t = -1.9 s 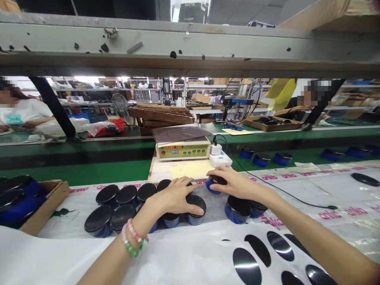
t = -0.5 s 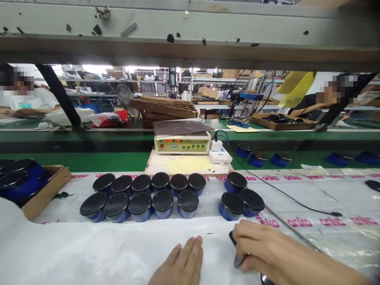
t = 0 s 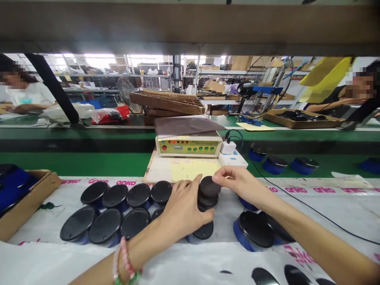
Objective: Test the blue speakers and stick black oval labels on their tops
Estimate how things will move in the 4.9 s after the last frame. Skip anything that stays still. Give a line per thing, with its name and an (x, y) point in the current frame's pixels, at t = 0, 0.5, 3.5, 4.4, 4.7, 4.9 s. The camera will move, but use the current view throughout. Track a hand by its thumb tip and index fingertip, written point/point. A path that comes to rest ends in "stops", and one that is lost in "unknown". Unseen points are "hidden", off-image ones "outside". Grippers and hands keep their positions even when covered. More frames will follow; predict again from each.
black oval label: (210, 187) (208, 193) stops
black oval label: hidden hidden (263, 210) (194, 219) stops
left hand: (211, 208)/(202, 174) (209, 207)/(198, 174) outside/(203, 244) (199, 238)/(191, 197) (198, 236)/(190, 199) (198, 234)/(191, 199)
right hand: (211, 180)/(217, 183) (210, 180)/(213, 188) (268, 195)/(272, 203) (206, 212)/(214, 227) stops

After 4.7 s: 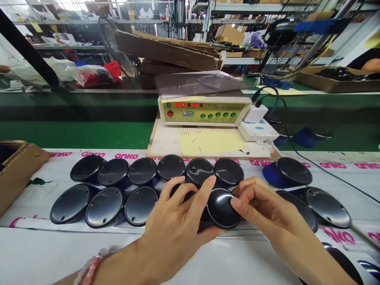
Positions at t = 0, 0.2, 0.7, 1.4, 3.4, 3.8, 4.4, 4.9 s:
blue speaker with black top: (299, 211) (299, 211) (299, 211) (293, 217) (283, 205) (290, 206) (325, 227) (332, 246)
blue speaker with black top: (325, 208) (325, 208) (325, 208) (325, 208) (325, 208) (328, 218) (351, 222) (354, 218)
left hand: (221, 221)/(214, 180) (221, 218)/(215, 180) (221, 219)/(215, 180) (219, 218)/(236, 200) outside (293, 237)/(303, 191) (335, 253)/(339, 196) (359, 284)/(328, 191)
right hand: (233, 195)/(241, 211) (234, 197)/(243, 212) (234, 197)/(244, 212) (279, 220)/(269, 188) (370, 172)/(372, 154) (325, 223)/(302, 197) (353, 224)/(336, 192) (361, 262)/(318, 211)

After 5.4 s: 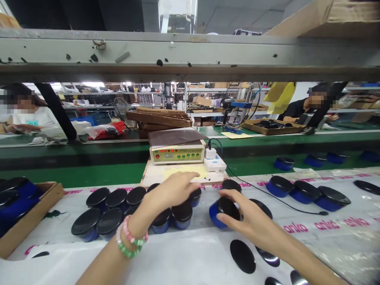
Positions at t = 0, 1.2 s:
blue speaker with black top: (224, 213) (202, 215)
left hand: (201, 184)/(202, 176) (219, 278)/(219, 264)
right hand: (220, 212)/(217, 193) (246, 249)/(235, 246)

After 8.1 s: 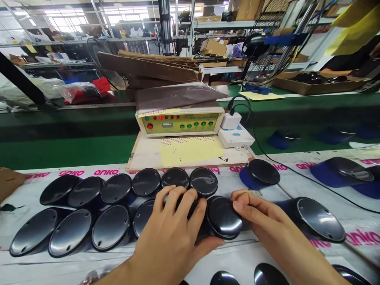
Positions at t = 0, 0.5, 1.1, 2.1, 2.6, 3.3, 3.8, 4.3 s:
blue speaker with black top: (313, 219) (313, 219) (313, 219) (308, 221) (292, 220) (234, 187) (242, 189) (242, 189)
black oval label: (224, 216) (223, 215) (223, 216) (239, 235) stops
black oval label: (272, 276) (272, 276) (272, 276) (272, 276) (272, 276) (272, 276) outside (307, 160)
left hand: (223, 236)/(205, 201) (221, 233)/(204, 202) (222, 232)/(206, 202) (216, 244)/(248, 232) outside outside outside outside/(266, 233)
right hand: (235, 201)/(234, 208) (231, 201)/(240, 218) (230, 202)/(240, 214) (300, 222)/(280, 199) (288, 221)/(267, 200) (228, 188)/(221, 173) outside (355, 158)/(339, 167)

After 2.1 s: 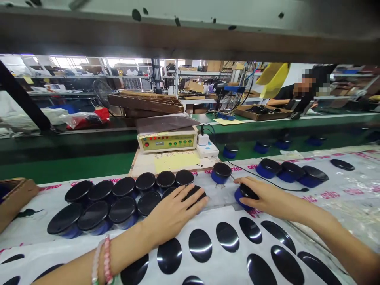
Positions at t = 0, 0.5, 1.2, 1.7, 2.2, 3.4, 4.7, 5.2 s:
blue speaker with black top: (246, 196) (238, 196) (203, 179) (207, 178) (207, 178) (215, 188) (202, 174) (202, 174)
blue speaker with black top: (221, 173) (221, 173) (221, 173) (221, 173) (221, 173) (221, 173) (224, 171) (238, 173)
black oval label: (227, 237) (227, 237) (227, 237) (238, 247) (239, 158) (216, 187) (202, 172) (202, 172)
left hand: (193, 213)/(209, 200) outside/(236, 264) (224, 277)/(236, 261) (212, 258)/(219, 237) (219, 223)/(217, 197) (212, 197)/(213, 177) (208, 182)/(209, 168) (210, 185)/(214, 172)
right hand: (240, 195)/(233, 186) (233, 195)/(225, 186) (198, 177)/(196, 171) (252, 248)/(231, 254) (246, 153)/(247, 159) (223, 176)/(225, 187) (221, 176)/(220, 158) (240, 182)/(245, 162)

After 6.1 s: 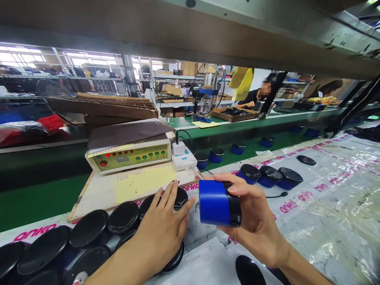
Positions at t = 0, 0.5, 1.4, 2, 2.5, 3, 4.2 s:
blue speaker with black top: (220, 203) (210, 216) (211, 222) (229, 233) (89, 146) (24, 167) (51, 171)
left hand: (185, 216)/(193, 200) (212, 244)/(210, 180) (215, 246)/(212, 191) (221, 262)/(221, 212) (77, 189)/(55, 120) (22, 185)/(13, 151) (42, 191)/(35, 157)
right hand: (220, 221)/(232, 193) (234, 228)/(221, 198) (237, 241)/(215, 192) (248, 269)/(227, 219) (156, 164)/(149, 154) (126, 178)/(128, 176) (128, 177)/(130, 175)

